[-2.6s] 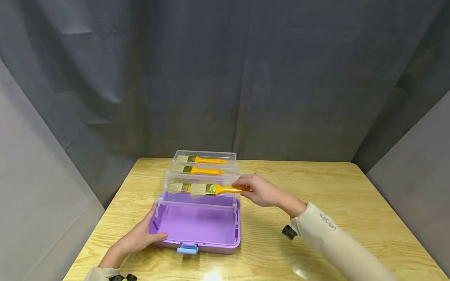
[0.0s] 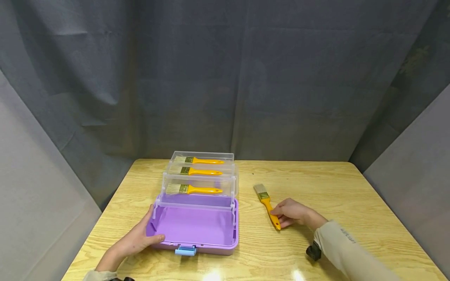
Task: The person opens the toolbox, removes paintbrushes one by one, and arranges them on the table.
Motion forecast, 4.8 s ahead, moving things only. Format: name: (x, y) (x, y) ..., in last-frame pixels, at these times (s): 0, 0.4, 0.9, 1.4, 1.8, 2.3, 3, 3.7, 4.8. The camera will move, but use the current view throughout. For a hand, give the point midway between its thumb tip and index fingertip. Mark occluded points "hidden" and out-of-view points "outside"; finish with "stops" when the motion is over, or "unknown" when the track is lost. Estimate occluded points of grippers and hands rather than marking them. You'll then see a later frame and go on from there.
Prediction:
right hand: (276, 212) (272, 213) (271, 214) (272, 211) (259, 197) (233, 192) (225, 192) (220, 193) (208, 195)

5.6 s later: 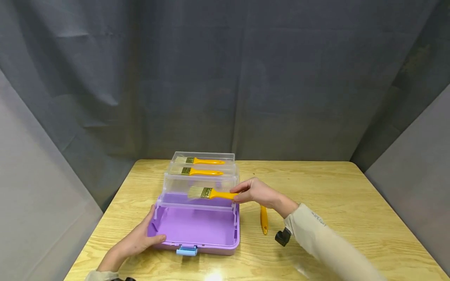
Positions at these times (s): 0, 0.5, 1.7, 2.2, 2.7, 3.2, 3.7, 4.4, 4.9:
yellow-handled paintbrush: (218, 194) (256, 191) (298, 197) (291, 203) (284, 205) stops
right hand: (238, 194) (277, 191) (311, 200) (299, 210) (289, 213) (289, 213) (292, 215) (278, 188) unknown

